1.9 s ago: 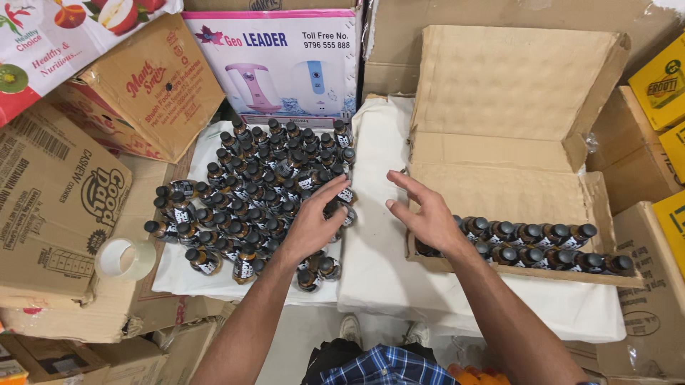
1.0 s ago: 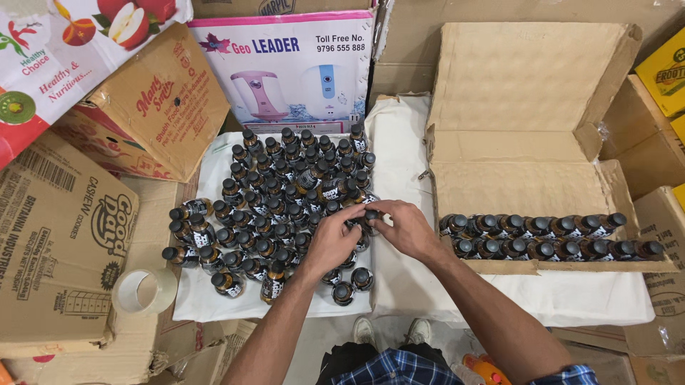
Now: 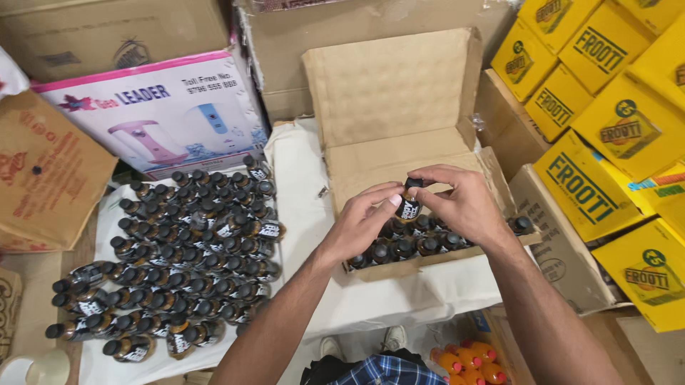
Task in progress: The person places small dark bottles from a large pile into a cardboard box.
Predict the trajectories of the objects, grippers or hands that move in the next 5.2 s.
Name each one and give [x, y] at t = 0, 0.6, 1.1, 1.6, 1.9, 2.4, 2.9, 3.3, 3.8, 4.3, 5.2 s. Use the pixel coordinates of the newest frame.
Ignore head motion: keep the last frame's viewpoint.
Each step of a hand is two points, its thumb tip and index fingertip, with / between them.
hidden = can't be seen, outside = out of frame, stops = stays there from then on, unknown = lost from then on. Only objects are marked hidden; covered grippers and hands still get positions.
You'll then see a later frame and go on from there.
small dark bottle with black cap: [410, 200] [516, 182] [502, 205] stops
left hand: [395, 198]/[404, 190] [528, 161]/[522, 167] [527, 171]/[510, 205] [537, 175]/[516, 204] [527, 176]/[517, 194] [492, 193]/[500, 169] [393, 213]/[395, 177] [270, 243]/[271, 205] [208, 244]/[208, 218] [214, 246]/[218, 224] [235, 234]/[238, 207]
right hand: [415, 193]/[409, 174] [535, 172]/[530, 156] [512, 201]/[507, 187] [512, 202]/[509, 192] [515, 198]/[508, 186] [517, 195]/[512, 163] [434, 209]/[424, 169] [326, 235]/[316, 197] [240, 233]/[238, 209] [229, 231]/[221, 217] [247, 216]/[238, 198]

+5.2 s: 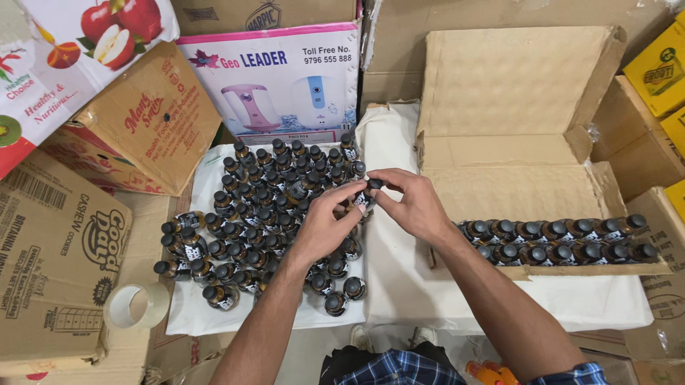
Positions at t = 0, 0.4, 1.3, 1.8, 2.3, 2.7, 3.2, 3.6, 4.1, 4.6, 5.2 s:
small dark bottle with black cap: [366, 195] [435, 186] [441, 209] stops
small dark bottle with black cap: hidden hidden hidden hidden [347, 198] [338, 209] [378, 194] [443, 177] [470, 199] [466, 206] [466, 206]
left hand: [361, 207]/[366, 181] [434, 199]/[437, 175] [440, 216]/[442, 197] [397, 205]/[404, 183] [335, 211]/[338, 187] [331, 217]/[335, 193] [366, 207]/[375, 183] [430, 200]/[441, 170] [475, 216]/[472, 189] [470, 210]/[466, 189] [449, 201]/[445, 176]
right hand: [375, 191]/[368, 172] [447, 183]/[441, 163] [451, 209]/[443, 195] [437, 197]/[428, 174] [364, 205]/[358, 183] [344, 210]/[335, 198] [385, 196]/[379, 174] [453, 181]/[450, 159] [482, 200]/[482, 184] [476, 208]/[473, 193] [466, 195]/[466, 171]

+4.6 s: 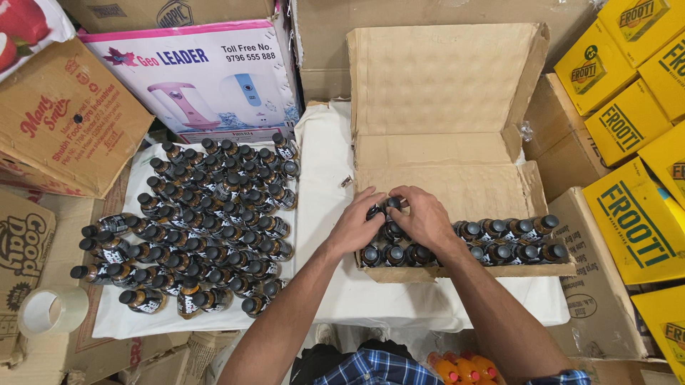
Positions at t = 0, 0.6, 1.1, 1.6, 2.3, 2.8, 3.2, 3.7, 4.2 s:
small dark bottle with black cap: hidden hidden [247, 191] [212, 191] [216, 180] [311, 166] [396, 167] [417, 201] [419, 204]
left hand: [382, 214]/[384, 193] [356, 206]/[356, 181] [252, 194]/[251, 167] [205, 199]/[204, 178] [206, 186]/[215, 167] [300, 174]/[313, 153] [378, 177]/[396, 156] [410, 199]/[420, 188] [408, 202]/[417, 190]
right hand: [392, 211]/[392, 197] [375, 200]/[379, 175] [286, 192]/[287, 167] [229, 193]/[227, 170] [225, 178]/[224, 159] [312, 163]/[316, 144] [401, 166]/[402, 148] [419, 202]/[416, 187] [417, 204]/[416, 195]

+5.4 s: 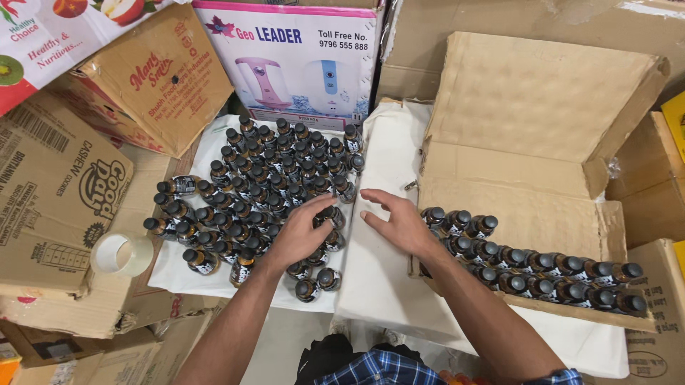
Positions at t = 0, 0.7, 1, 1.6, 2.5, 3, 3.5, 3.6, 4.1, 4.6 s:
small dark bottle with black cap: [333, 240] [330, 239] [338, 237] [416, 197] [527, 218] [515, 230] stops
left hand: [328, 219]/[337, 195] [313, 242]/[321, 230] [321, 237]/[332, 225] [399, 200]/[416, 185] [531, 219]/[542, 206] [515, 224]/[525, 217] [476, 228]/[487, 201] [453, 228]/[462, 201] [341, 245]/[352, 223] [306, 275]/[315, 252]
right hand: [364, 215]/[361, 191] [322, 244]/[317, 228] [332, 239]/[328, 223] [417, 203]/[420, 178] [539, 221]/[539, 200] [527, 232]/[522, 215] [504, 225]/[501, 195] [485, 227]/[482, 196] [382, 246]/[372, 222] [318, 276]/[312, 254]

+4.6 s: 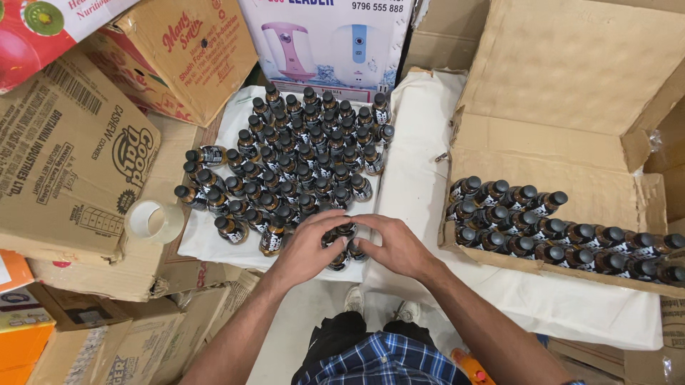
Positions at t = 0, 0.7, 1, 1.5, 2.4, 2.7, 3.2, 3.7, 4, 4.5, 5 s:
small dark bottle with black cap: [358, 248] [356, 249] [360, 248] [391, 229] [603, 170] [610, 188] [579, 207] stops
left hand: [343, 239]/[351, 217] [349, 259]/[350, 236] [352, 253]/[355, 235] [394, 236]/[393, 219] [607, 185]/[626, 153] [620, 205]/[625, 191] [583, 217]/[587, 197] [542, 199]/[555, 170] [442, 194]/[452, 162] [336, 204]/[342, 185] [337, 227]/[342, 215]
right hand: [355, 241]/[347, 220] [354, 256]/[348, 236] [358, 257]/[353, 237] [395, 238]/[391, 215] [619, 181]/[630, 155] [620, 193]/[624, 172] [590, 214]/[590, 197] [591, 213]/[606, 169] [503, 199]/[509, 152] [371, 208]/[367, 177] [338, 232]/[331, 211]

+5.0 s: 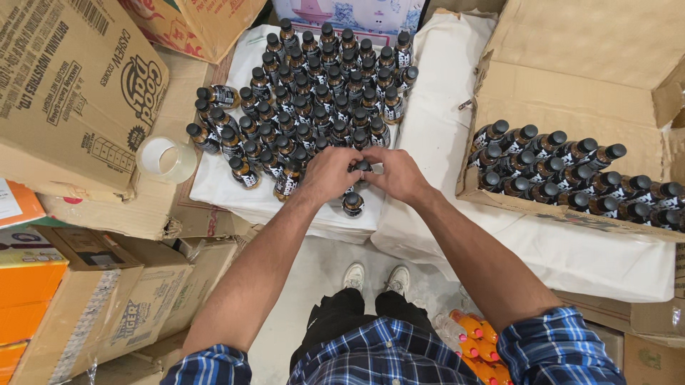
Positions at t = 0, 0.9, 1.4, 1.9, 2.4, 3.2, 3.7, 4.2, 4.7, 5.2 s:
small dark bottle with black cap: [362, 171] [456, 126] [659, 133] outside [655, 161] [631, 162] stops
left hand: [359, 172]/[364, 161] [461, 119]/[471, 102] [669, 126]/[679, 112] outside [661, 156]/[667, 149] [642, 148]/[656, 135] [500, 135]/[508, 115] [362, 177]/[362, 158] [347, 212]/[344, 195] [361, 202]/[359, 189]
right hand: [360, 176]/[354, 155] [462, 128]/[464, 95] [669, 133]/[674, 107] outside [678, 166]/[661, 150] [674, 153]/[676, 126] [554, 133]/[558, 101] [399, 173]/[393, 145] [352, 209]/[342, 188] [365, 208]/[354, 191]

